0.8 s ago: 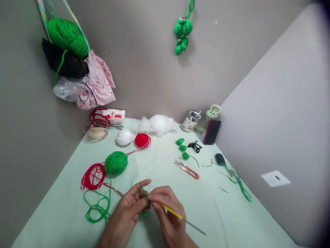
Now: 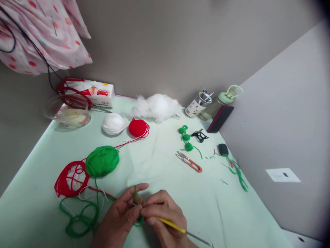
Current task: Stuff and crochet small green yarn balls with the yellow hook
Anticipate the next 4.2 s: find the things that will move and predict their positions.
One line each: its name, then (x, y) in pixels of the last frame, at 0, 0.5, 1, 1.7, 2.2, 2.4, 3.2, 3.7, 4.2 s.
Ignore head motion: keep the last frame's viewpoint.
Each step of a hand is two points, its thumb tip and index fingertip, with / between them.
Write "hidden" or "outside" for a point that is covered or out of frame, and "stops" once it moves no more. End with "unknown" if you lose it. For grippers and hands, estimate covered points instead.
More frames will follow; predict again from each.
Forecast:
yellow-handled crochet hook: (172, 225) (179, 227) outside outside outside outside outside outside outside
small green crochet piece with working yarn: (139, 210) (146, 223) outside outside outside outside (189, 230) (198, 241) outside
left hand: (143, 203)/(144, 187) (148, 206)/(148, 188) outside/(162, 200) outside/(172, 196) outside/(181, 191) outside/(193, 209) (191, 225)/(177, 181) (200, 237)/(185, 187) outside/(196, 205)
right hand: (148, 223)/(138, 214) (154, 220)/(147, 225) outside outside outside (230, 245)/outside (212, 238)/(205, 243) (221, 247)/outside outside

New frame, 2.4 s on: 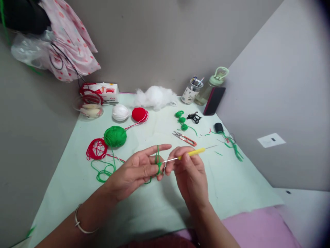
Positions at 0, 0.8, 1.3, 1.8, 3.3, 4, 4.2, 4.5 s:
yellow-handled crochet hook: (193, 153) (196, 160) (204, 164) (212, 167) (220, 168) (218, 177) (216, 188) (211, 189)
small green crochet piece with working yarn: (159, 168) (166, 154) (169, 156) (169, 161) (172, 159) (170, 158) stops
left hand: (163, 166)/(171, 147) (167, 151)/(162, 135) (170, 153)/(166, 136) (171, 157)/(172, 144) (172, 158)/(171, 143) (170, 157)/(169, 143) (168, 157)/(168, 144) (167, 155)/(167, 152)
right hand: (184, 152)/(177, 157) (178, 154)/(171, 153) (182, 157)/(175, 155) (191, 159)/(185, 156) (198, 164)/(189, 164) (192, 168)/(184, 164) (187, 171)/(178, 168) (182, 171)/(172, 167)

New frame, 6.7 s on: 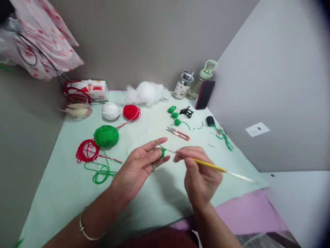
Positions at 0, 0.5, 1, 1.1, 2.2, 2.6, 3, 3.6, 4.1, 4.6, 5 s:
yellow-handled crochet hook: (207, 165) (201, 154) (211, 161) (212, 166) (200, 166) (205, 170) (205, 154) (187, 192) (202, 160) (203, 156) (202, 154)
small green crochet piece with working yarn: (163, 153) (169, 154) (167, 156) (167, 157) (169, 156) (167, 154) (169, 155) stops
left hand: (165, 149)/(169, 140) (169, 154)/(167, 140) (167, 154)/(167, 141) (166, 154)/(167, 142) (169, 152)/(166, 139) (168, 152)/(164, 138) (170, 153)/(165, 136) stops
right hand: (184, 157)/(179, 153) (184, 151)/(178, 150) (192, 158)/(183, 155) (189, 160)/(180, 157) (178, 158)/(171, 153) (184, 159)/(176, 155) (191, 152)/(182, 152) (170, 166)/(164, 160) (182, 155)/(175, 152) (187, 154)/(180, 152) (186, 152)/(180, 150)

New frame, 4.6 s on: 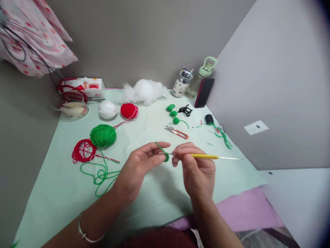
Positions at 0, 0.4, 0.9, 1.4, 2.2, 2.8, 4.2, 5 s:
yellow-handled crochet hook: (202, 156) (201, 153) (211, 171) (187, 195) (206, 152) (200, 151) (205, 156) (185, 183)
left hand: (167, 154)/(168, 145) (168, 155)/(167, 141) (165, 154)/(166, 141) (168, 155)/(168, 140) (164, 149)/(165, 143) (166, 153)/(166, 141) (163, 151)/(162, 136) (168, 152)/(170, 142)
right hand: (185, 154)/(178, 152) (184, 151)/(178, 150) (186, 163)/(178, 159) (169, 165)/(164, 161) (190, 149)/(183, 150) (188, 149)/(178, 152) (188, 152)/(181, 151) (172, 160)/(167, 156)

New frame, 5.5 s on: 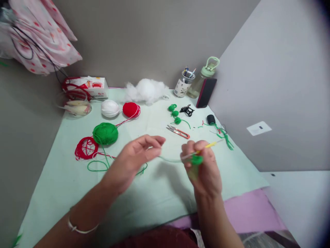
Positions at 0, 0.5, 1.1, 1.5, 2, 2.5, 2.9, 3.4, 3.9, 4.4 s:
yellow-handled crochet hook: (206, 147) (249, 155) (223, 159) (220, 167) (202, 157) (196, 136) (202, 142) (175, 178) (193, 153) (190, 143)
small green crochet piece with working yarn: (196, 160) (273, 157) (191, 170) (180, 164) (169, 154) (161, 144) (160, 145) (159, 145) (162, 145) (163, 145)
right hand: (199, 145)/(190, 146) (260, 146)/(276, 147) (209, 159)/(199, 161) (197, 162)/(192, 160) (179, 155)/(176, 151) (182, 136)/(174, 137) (184, 141)/(176, 141) (165, 152)/(154, 150) (169, 146)/(163, 141) (175, 140)/(169, 139)

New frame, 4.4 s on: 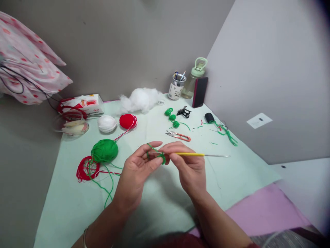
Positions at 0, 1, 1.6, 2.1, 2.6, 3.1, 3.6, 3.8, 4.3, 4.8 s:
yellow-handled crochet hook: (190, 154) (201, 169) (202, 157) (193, 146) (174, 188) (189, 167) (189, 155) (191, 147) (199, 173) (190, 184)
small green crochet piece with working yarn: (163, 158) (158, 156) (156, 153) (162, 158) (161, 156) (163, 160) (162, 158) stops
right hand: (174, 152)/(168, 152) (174, 159)/(168, 156) (177, 153)/(171, 151) (182, 147)/(174, 149) (168, 165)/(156, 163) (167, 160)/(159, 156) (173, 152)/(166, 152) (180, 148)/(171, 150) (178, 165)/(168, 160) (171, 163)/(162, 158)

